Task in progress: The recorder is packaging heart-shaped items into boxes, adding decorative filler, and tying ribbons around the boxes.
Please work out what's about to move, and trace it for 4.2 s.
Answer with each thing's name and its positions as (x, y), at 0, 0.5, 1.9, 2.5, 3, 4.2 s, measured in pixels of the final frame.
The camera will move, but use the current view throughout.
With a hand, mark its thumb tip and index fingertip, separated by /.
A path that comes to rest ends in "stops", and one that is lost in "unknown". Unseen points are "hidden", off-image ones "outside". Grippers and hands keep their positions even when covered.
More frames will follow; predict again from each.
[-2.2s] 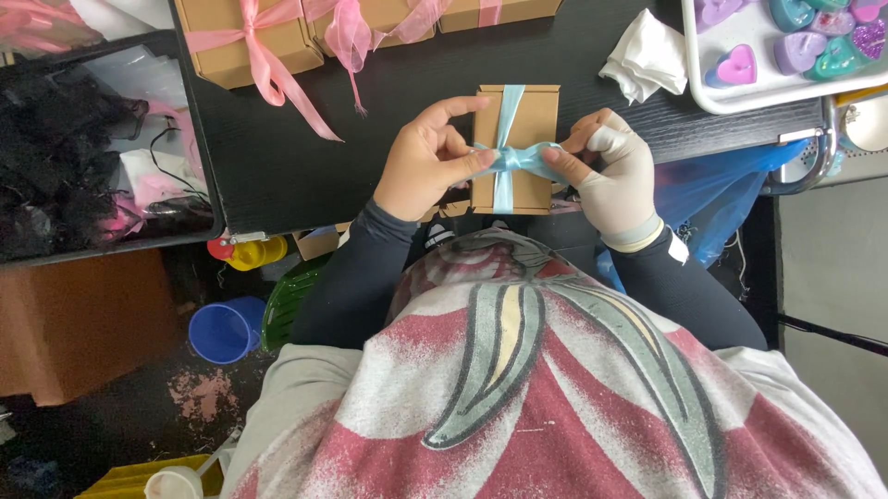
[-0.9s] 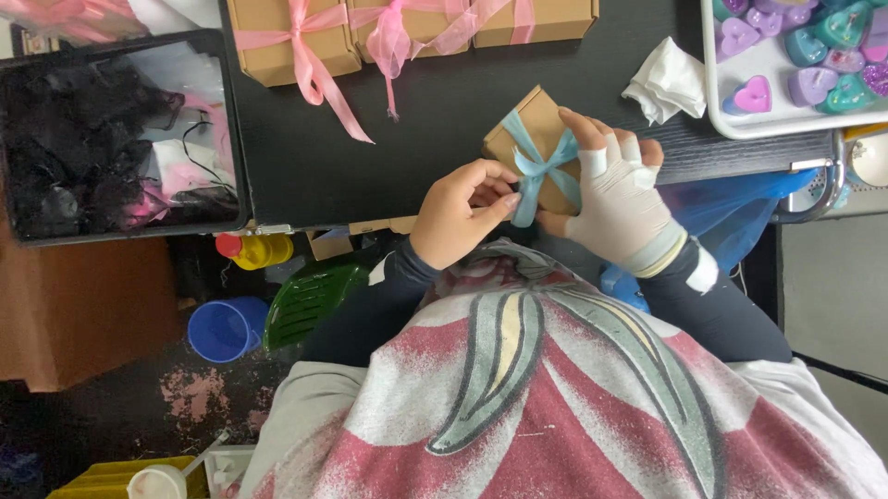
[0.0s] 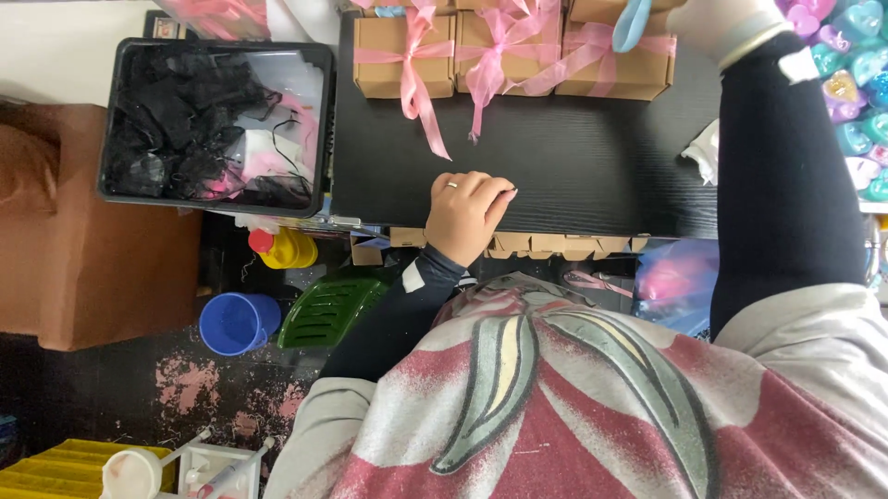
left hand: (511, 193)/(507, 191) (523, 195)/(521, 190) (588, 245)/(609, 220) (556, 241)/(573, 224) (560, 268)/(579, 243) (538, 266)/(546, 260)
right hand: (671, 16)/(678, 19) (665, 26)/(684, 24) (615, 352)/(613, 345) (610, 346)/(609, 339) (570, 270)/(579, 264) (580, 266)/(605, 237)

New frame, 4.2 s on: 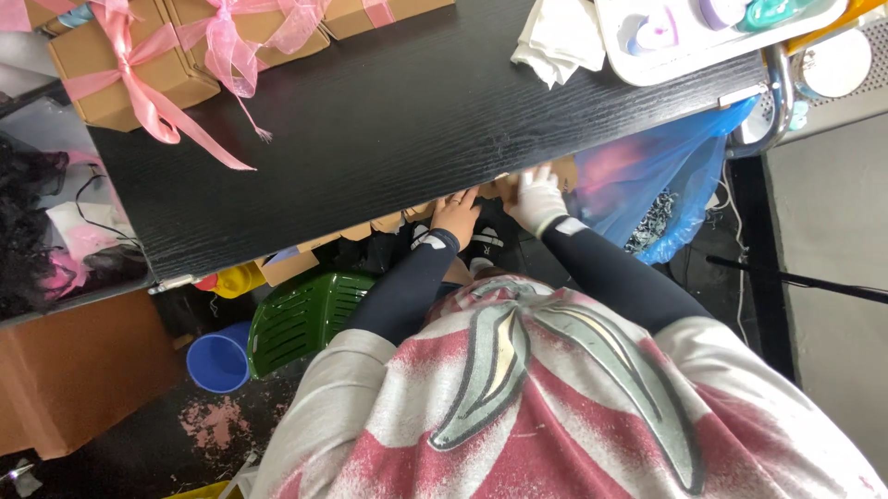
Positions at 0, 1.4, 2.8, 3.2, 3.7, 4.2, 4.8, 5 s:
open cardboard box with hinged lid: (538, 176) (297, 130) (359, 56) stops
bunch of black, white and blue shredded paper: hidden hidden hidden hidden (528, 157) (525, 159) (548, 148) (555, 143)
left hand: (470, 220)/(478, 210) (239, 126)/(253, 110) (522, 157)/(517, 136) (519, 161)/(519, 141) (533, 189)/(516, 147) (515, 184)/(513, 173) (532, 193)/(508, 146) (513, 192)/(499, 179)
right hand: (508, 207)/(524, 166) (543, 177)/(534, 178) (533, 184)/(544, 176) (556, 184)/(579, 164) (531, 162)/(542, 150) (539, 160)/(567, 136) (555, 153)/(555, 146) (564, 148)/(552, 158)

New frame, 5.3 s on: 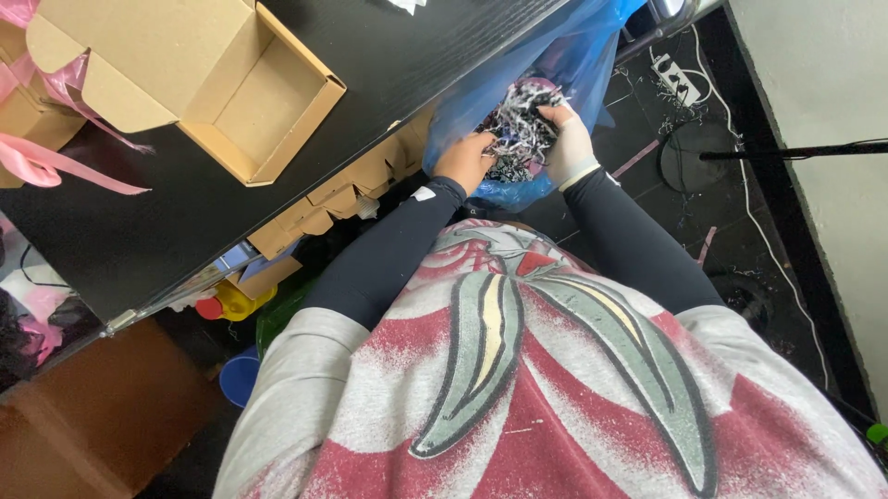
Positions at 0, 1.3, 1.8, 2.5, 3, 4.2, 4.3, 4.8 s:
open cardboard box with hinged lid: (233, 80) (233, 80) (233, 80) (233, 80) (233, 80) (233, 80) (233, 80) (192, 141)
bunch of black, white and blue shredded paper: (524, 118) (570, 123) (534, 179) (337, 209) (328, 209) (280, 152) stops
left hand: (494, 156)/(494, 141) (483, 167)/(482, 134) (521, 195)/(537, 183) (293, 153)/(334, 134) (320, 180)/(352, 153) (395, 165)/(343, 47) (362, 188)/(299, 58) (361, 218)/(337, 161)
right hand: (545, 109)/(535, 100) (564, 114)/(562, 87) (534, 196)/(547, 164) (390, 252)/(380, 199) (336, 188)/(278, 147) (402, 162)/(405, 124) (403, 162)/(405, 115) (383, 216)/(357, 134)

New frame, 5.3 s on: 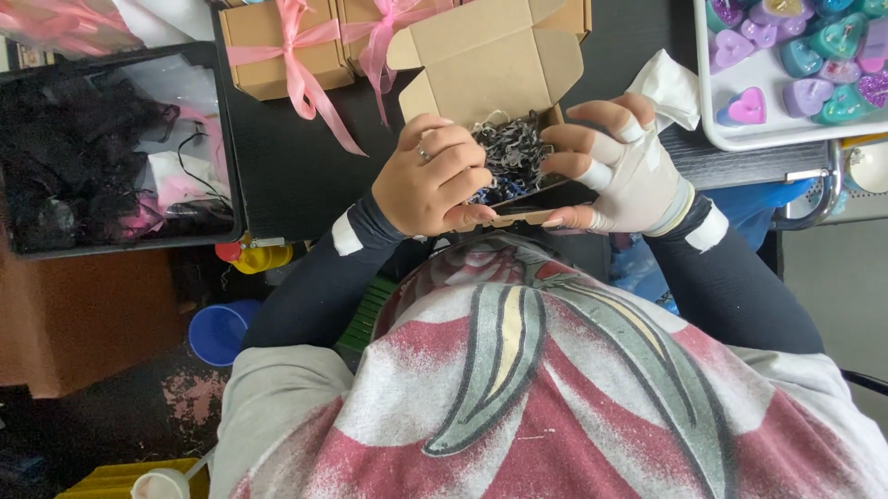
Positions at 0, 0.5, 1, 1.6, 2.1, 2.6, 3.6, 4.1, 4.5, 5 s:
open cardboard box with hinged lid: (495, 121) (499, 123) (495, 116) (501, 116) (497, 116) (490, 118) (498, 109) (512, 99) stops
bunch of black, white and blue shredded paper: (508, 158) (511, 162) (515, 155) (509, 154) (504, 157) (499, 155) (506, 149) (512, 137) stops
left hand: (498, 221)/(486, 178) (495, 215)/(475, 192) (508, 219)/(486, 191) (495, 214)/(477, 184) (470, 203)/(460, 173) (482, 210)/(462, 179) (487, 201)/(478, 172) (492, 191)/(489, 157) (500, 198)/(503, 177) (497, 201)/(504, 182)
right hand: (543, 225)/(547, 160) (530, 225)/(540, 166) (535, 210)/(549, 172) (527, 201)/(543, 161) (527, 214)/(544, 172) (516, 206)/(543, 164) (526, 227)/(552, 196) (506, 201)/(525, 159) (521, 193)/(538, 160) (524, 205)/(546, 165)

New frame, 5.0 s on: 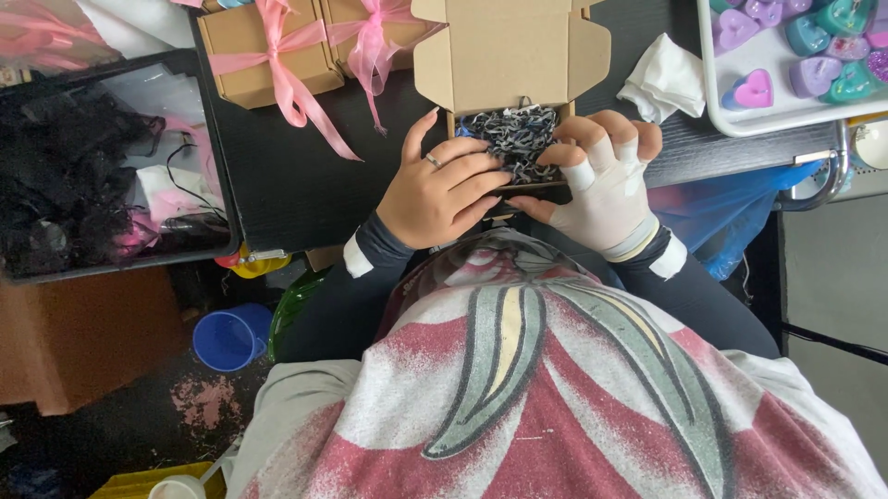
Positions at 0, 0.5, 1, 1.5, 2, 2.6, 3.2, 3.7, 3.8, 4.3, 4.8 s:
open cardboard box with hinged lid: (512, 103) (518, 103) (516, 103) (514, 106) (516, 105) (518, 109) (500, 72) stops
bunch of black, white and blue shredded paper: (512, 143) (516, 143) (517, 143) (516, 146) (515, 146) (518, 150) (502, 114) stops
crumpled white tissue: (663, 79) (663, 79) (663, 79) (663, 79) (663, 79) (663, 79) (666, 75) (642, 127) (664, 162) hidden hidden
left hand: (495, 200)/(501, 180) (500, 193)/(481, 173) (498, 191)/(470, 178) (495, 198)/(474, 186) (497, 190)/(472, 178) (507, 209)/(490, 178) (504, 208)/(496, 182) (478, 162)/(477, 135) (490, 169)/(493, 149) (571, 212)/(590, 191) (570, 214)/(595, 186)
right hand: (523, 203)/(544, 162) (529, 199)/(566, 154) (539, 196)/(575, 163) (537, 201)/(566, 164) (541, 207)/(557, 161) (539, 207)/(573, 179) (619, 140)/(643, 105) (648, 152)/(631, 118) (684, 155)/(666, 125) (749, 3)/(797, 16) (754, 16)/(826, 20)

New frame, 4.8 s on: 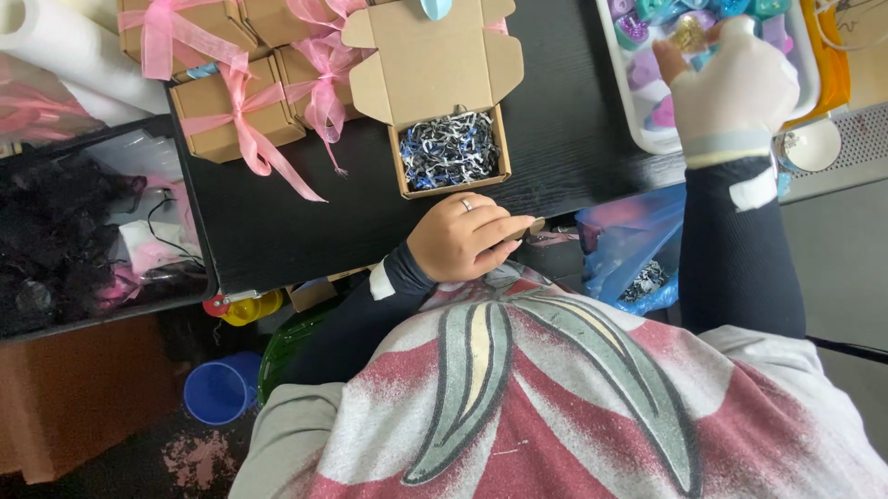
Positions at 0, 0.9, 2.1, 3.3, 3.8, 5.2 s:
crumpled white tissue: hidden (525, 224) (487, 247) (503, 217) (497, 221) hidden
lilac heart with gold glitter: (688, 32) (485, 226) (476, 224) (502, 215) (472, 229) (376, 191)
left hand: (515, 241)/(531, 214) (460, 240)/(476, 197) (439, 237)/(462, 200) (489, 273)/(481, 196) (496, 261)/(472, 207) (389, 204)/(358, 177)
right hand: (655, 51)/(715, 49) (496, 279)/(514, 214) (475, 252)/(498, 236) (510, 223)/(480, 202) (490, 231)/(483, 250) outside

